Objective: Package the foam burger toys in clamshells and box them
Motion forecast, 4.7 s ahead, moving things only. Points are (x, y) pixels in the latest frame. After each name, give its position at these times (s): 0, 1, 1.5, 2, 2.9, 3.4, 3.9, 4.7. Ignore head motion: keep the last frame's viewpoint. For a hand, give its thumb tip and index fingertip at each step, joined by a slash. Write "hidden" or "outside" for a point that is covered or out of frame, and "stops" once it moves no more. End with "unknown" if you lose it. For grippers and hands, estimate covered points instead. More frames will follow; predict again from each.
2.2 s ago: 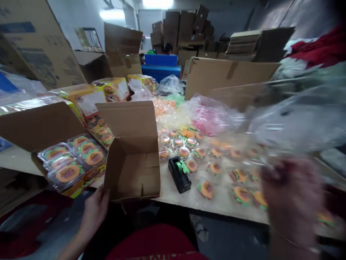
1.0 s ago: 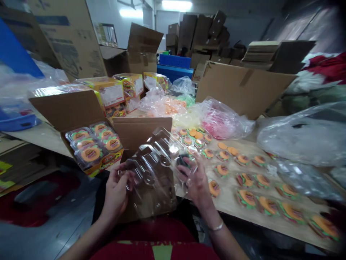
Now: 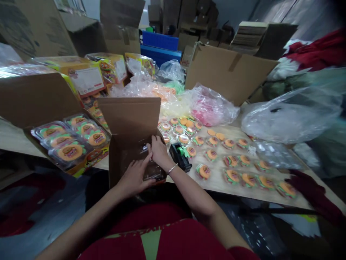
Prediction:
open cardboard display box: (134, 144) hidden hidden (151, 132) (158, 132) stops
clear plastic insert tray: (142, 160) hidden hidden hidden hidden hidden hidden (160, 156)
black tape dispenser: (181, 157) (182, 152) (240, 125) (230, 123) (230, 128) stops
green foam lettuce piece: (184, 152) (184, 152) (184, 152) (184, 152) (184, 154) (209, 142) (207, 158) (207, 158)
foam burger in clamshell: (191, 152) (191, 152) (191, 152) (191, 152) (191, 152) (194, 148) (193, 152) (149, 142)
foam burger in clamshell: (198, 141) (198, 141) (198, 141) (198, 141) (198, 141) (198, 141) (197, 138) (170, 137)
right hand: (149, 145)/(150, 140) (183, 160)/(189, 150) (239, 126)/(247, 126) (224, 129)/(224, 129) (188, 152)/(186, 151) (212, 141)/(209, 140) (198, 138)/(200, 136) (173, 140)/(175, 132)

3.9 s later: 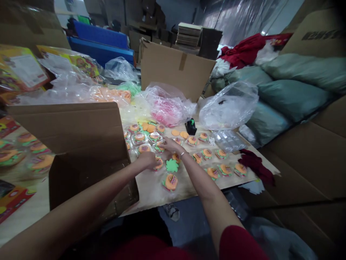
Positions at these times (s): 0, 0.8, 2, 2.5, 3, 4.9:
foam burger in clamshell: (158, 163) (90, 172) stops
foam burger in clamshell: (160, 146) (114, 162) (115, 165) stops
foam burger in clamshell: (170, 181) (170, 181) (170, 181) (171, 181) (163, 191) (114, 183)
foam burger in clamshell: (144, 149) (144, 149) (144, 149) (144, 149) (144, 149) (151, 163)
left hand: (161, 163)/(153, 163) (89, 172)/(90, 165) (74, 167)/(77, 164) unknown
right hand: (160, 147)/(162, 143) (115, 167)/(118, 154) (147, 159)/(147, 160) (176, 182)/(177, 182) (159, 198)/(162, 177) (146, 163)/(152, 153)

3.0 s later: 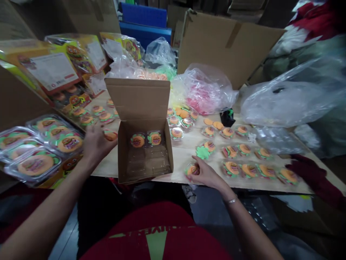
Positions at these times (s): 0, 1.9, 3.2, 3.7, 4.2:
foam burger in clamshell: (192, 170) (157, 152) stops
foam burger in clamshell: hidden (104, 119) (137, 170) stops
foam burger in clamshell: (176, 134) (184, 144) (156, 160) (157, 168) (157, 167)
right hand: (189, 174)/(192, 158) (182, 142)/(186, 135) (157, 165)/(159, 153) (159, 172)/(162, 160) (158, 167)/(160, 157)

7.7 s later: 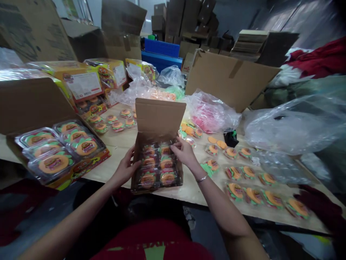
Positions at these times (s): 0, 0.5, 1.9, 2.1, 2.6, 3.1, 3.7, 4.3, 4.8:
open cardboard display box: (158, 148) (158, 138) stops
clear plastic insert tray: (157, 165) (158, 160) (158, 158) (158, 159) (160, 159) (160, 159) (158, 162) (158, 157) (158, 157)
foam burger in clamshell: (190, 140) (190, 140) (190, 140) (190, 140) (190, 140) (189, 146) (148, 139) stops
left hand: (142, 157)/(138, 144) (160, 178)/(161, 165) (158, 181)/(161, 163) (158, 182)/(161, 163) (157, 186)/(161, 163) (157, 185)/(162, 163) (158, 186)/(161, 163) (126, 123)/(118, 121) (123, 128)/(117, 127)
right hand: (172, 145)/(173, 136) (167, 164)/(172, 146) (166, 181)/(166, 161) (161, 159)/(162, 147) (169, 143)/(167, 139) (186, 148)/(190, 142) (147, 142)/(149, 134) (149, 144)/(151, 133) (152, 138)/(156, 128)

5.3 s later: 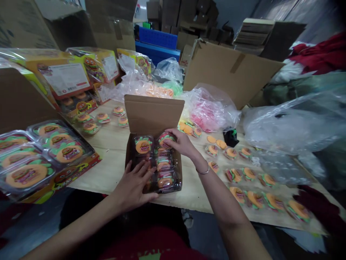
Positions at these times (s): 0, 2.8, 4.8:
foam burger in clamshell: (167, 140) (163, 146) (168, 145)
foam burger in clamshell: hidden (104, 107) (147, 160)
left hand: (157, 195)/(157, 168) (119, 118)/(103, 105) unknown

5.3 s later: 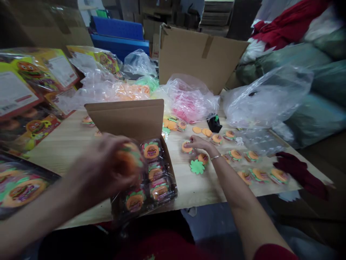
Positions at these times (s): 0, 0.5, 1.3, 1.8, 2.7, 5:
foam burger in clamshell: (187, 147) (194, 145) (151, 198) (133, 208) (131, 208) (123, 193)
foam burger in clamshell: (202, 158) (202, 158) (202, 158) (203, 158) (160, 190) hidden
right hand: (185, 146)/(190, 143) (194, 144)/(191, 142) (173, 199)/(169, 175) (200, 156)/(202, 150) (162, 196)/(167, 173) (171, 198)/(166, 180)

